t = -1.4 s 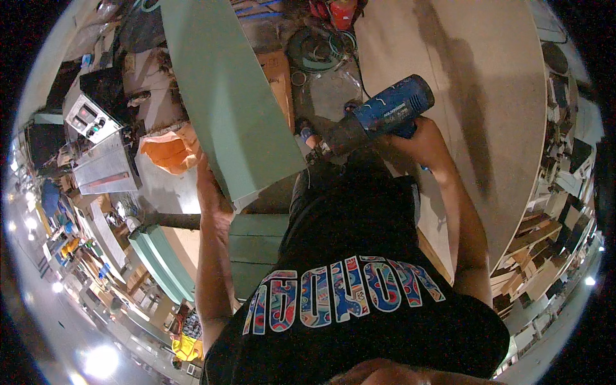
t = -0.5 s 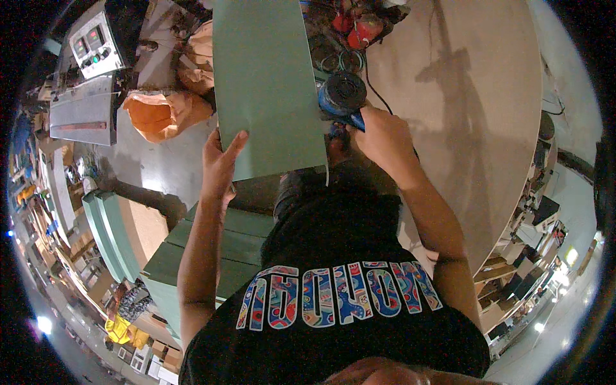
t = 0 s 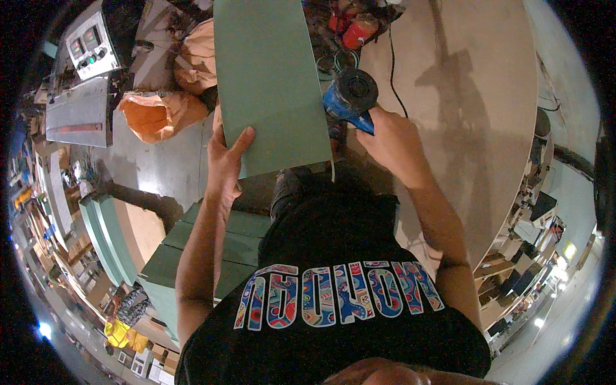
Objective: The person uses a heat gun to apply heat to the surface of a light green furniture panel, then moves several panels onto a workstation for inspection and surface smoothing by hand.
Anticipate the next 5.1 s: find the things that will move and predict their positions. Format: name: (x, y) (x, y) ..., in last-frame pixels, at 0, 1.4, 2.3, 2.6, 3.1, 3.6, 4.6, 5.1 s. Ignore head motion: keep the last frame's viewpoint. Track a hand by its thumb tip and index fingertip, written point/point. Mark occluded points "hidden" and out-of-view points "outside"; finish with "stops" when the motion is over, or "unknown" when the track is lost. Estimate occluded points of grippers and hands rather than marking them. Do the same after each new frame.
blue heat gun: (349, 96) (364, 111) (453, 145) (430, 147) (424, 135) (411, 119) (380, 135) (388, 142)
long light green panel: (268, 72) (276, 68) (273, 62) (270, 62) (271, 62) (272, 63) (282, 63) (291, 63)
left hand: (252, 130)/(242, 114) (261, 130)/(252, 116) (254, 128)/(253, 122) (251, 129)/(253, 123) (251, 129)/(253, 123) (249, 128)/(250, 122) (262, 125)/(261, 116) (269, 124)/(268, 117)
right hand: (362, 130)/(373, 123) (373, 143)/(384, 134) (454, 175)/(469, 158) (434, 185)/(460, 151) (436, 166)/(454, 139) (413, 148)/(428, 147) (386, 164)/(400, 163) (395, 171)/(409, 168)

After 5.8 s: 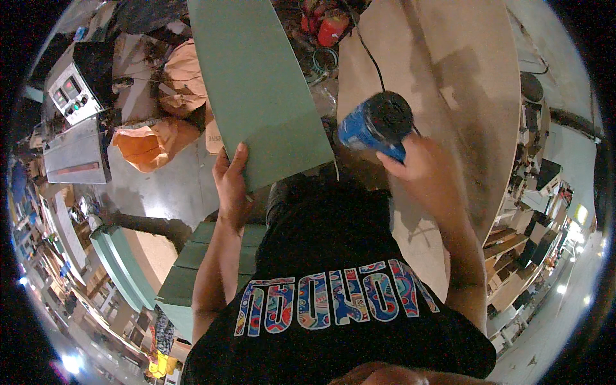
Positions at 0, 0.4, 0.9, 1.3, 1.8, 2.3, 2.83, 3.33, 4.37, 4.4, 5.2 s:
blue heat gun: (376, 125) (345, 109) (367, 126) (396, 137) (401, 110) (384, 107) (387, 113) (391, 130) (345, 117) (346, 118) (363, 132)
long light green panel: (253, 77) (250, 81) (256, 81) (252, 80) (241, 86) (237, 86) (237, 88) (236, 87) (250, 92) stops
left hand: (243, 145)/(243, 136) (239, 146)/(240, 138) (246, 141)/(248, 135) (241, 145)/(241, 139) (220, 153)/(230, 148) (218, 155)/(228, 149) (217, 158)/(225, 151) (217, 158)/(226, 152) (232, 153)/(234, 144) (233, 153)/(235, 143) (239, 151)/(239, 139)
right hand: (384, 155)/(400, 146) (359, 139)/(371, 125) (375, 157)/(393, 151) (408, 174)/(420, 156) (413, 135)/(420, 134) (397, 129)/(401, 133) (398, 135)/(404, 137) (403, 153)/(409, 152) (353, 148)/(366, 136) (354, 148)/(368, 137) (369, 163)/(388, 156)

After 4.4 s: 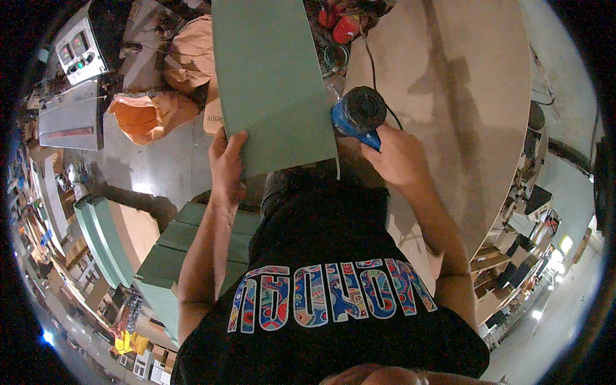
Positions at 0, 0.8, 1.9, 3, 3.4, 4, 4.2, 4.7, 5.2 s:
blue heat gun: (358, 115) (373, 131) (530, 127) (487, 137) (497, 141) (522, 152) hidden hidden hidden
long light green panel: (269, 72) (273, 70) (268, 26) (300, 8) (306, 6) (299, 10) (302, 3) (305, 28) (263, 12)
left hand: (242, 131)/(244, 122) (248, 130)/(249, 119) (237, 134)/(244, 127) (271, 127)/(269, 119) (282, 124)/(280, 113) (317, 127)/(312, 117) (328, 113)/(324, 100) (281, 5)/(279, 14) (235, 48)/(248, 52)
right hand: (365, 145)/(379, 136) (379, 162)/(398, 158) (529, 165)/(530, 168) (493, 138)/(499, 135) outside (313, 6)/(315, 11) (330, 21)/(333, 18) (351, 113)/(354, 102) (345, 162)/(354, 152)

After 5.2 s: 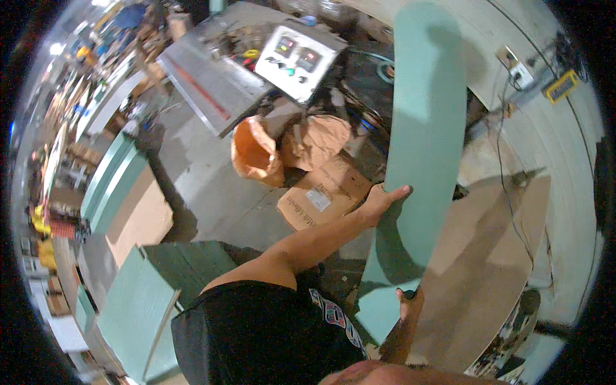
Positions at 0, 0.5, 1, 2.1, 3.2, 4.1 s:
long light green panel: (422, 173) (303, 72) (110, 99) (111, 75) (90, 92) (91, 166)
left hand: (408, 188)/(404, 192) (228, 139)/(246, 101) (92, 125)/(96, 117) (80, 92)/(82, 91) (66, 105)/(65, 98) (81, 158)/(80, 154)
right hand: (398, 292)/(407, 288) (383, 235)/(401, 219) (232, 77)/(241, 41) (220, 28)/(231, 24) (144, 41)/(148, 37) (137, 89)/(144, 89)

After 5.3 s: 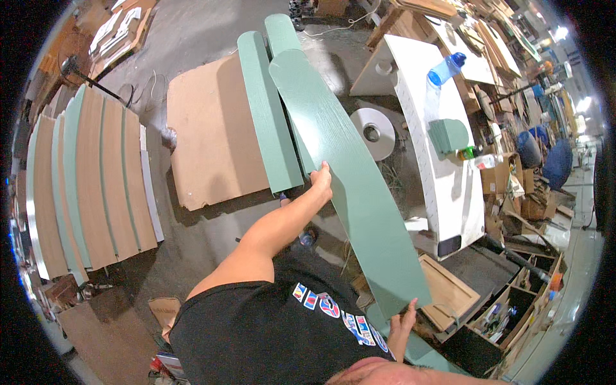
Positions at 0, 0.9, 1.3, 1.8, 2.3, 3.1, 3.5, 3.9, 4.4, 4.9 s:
long light green panel: (346, 168) (299, 71) (295, 75) (297, 107) (296, 115) (279, 99) stops
long light green panel: (268, 111) (268, 111) (268, 111) (268, 111) (268, 111) (267, 123) (263, 120) (263, 117) (261, 119) (259, 120)
left hand: (324, 160)/(323, 169) (302, 96)/(297, 97) (306, 129)/(299, 128) (297, 213)/(298, 214) (300, 222)/(300, 223) (274, 190)/(268, 190) (259, 156)/(256, 165) (261, 151)/(259, 160) stops
right hand: (417, 299)/(409, 293) (355, 164)/(345, 163) (343, 161)/(338, 164) (329, 167)/(326, 167) (329, 167)/(328, 173) (298, 179)/(296, 184) (292, 189)/(293, 191) (291, 185)/(295, 184) stops

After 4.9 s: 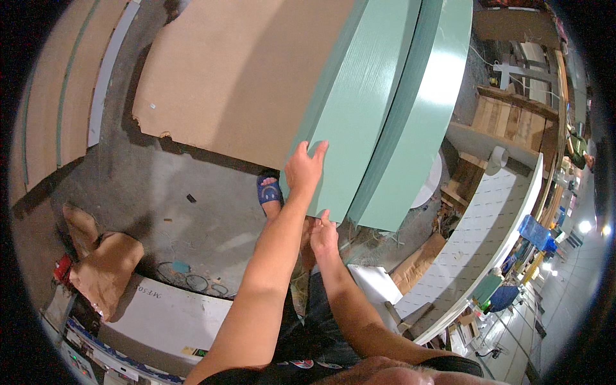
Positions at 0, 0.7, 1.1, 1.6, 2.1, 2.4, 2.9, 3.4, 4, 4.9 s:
long light green panel: (364, 96) (348, 113) (361, 97) (361, 97) (361, 97) hidden hidden hidden hidden hidden
left hand: (325, 145)/(306, 144) (247, 231)/(242, 232) (254, 276)/(256, 281) (268, 314)/(269, 312) (274, 330)/(276, 327) (217, 350)/(220, 343) (180, 380)/(180, 375) (135, 355)/(136, 350) (69, 323)/(68, 317) unknown
right hand: (327, 211)/(328, 207) (332, 198)/(325, 197) (328, 198)/(324, 201) (347, 215)/(353, 221) (282, 210)/(288, 207) (153, 255)/(157, 243) (121, 250)/(125, 245) (58, 248)/(60, 242) unknown

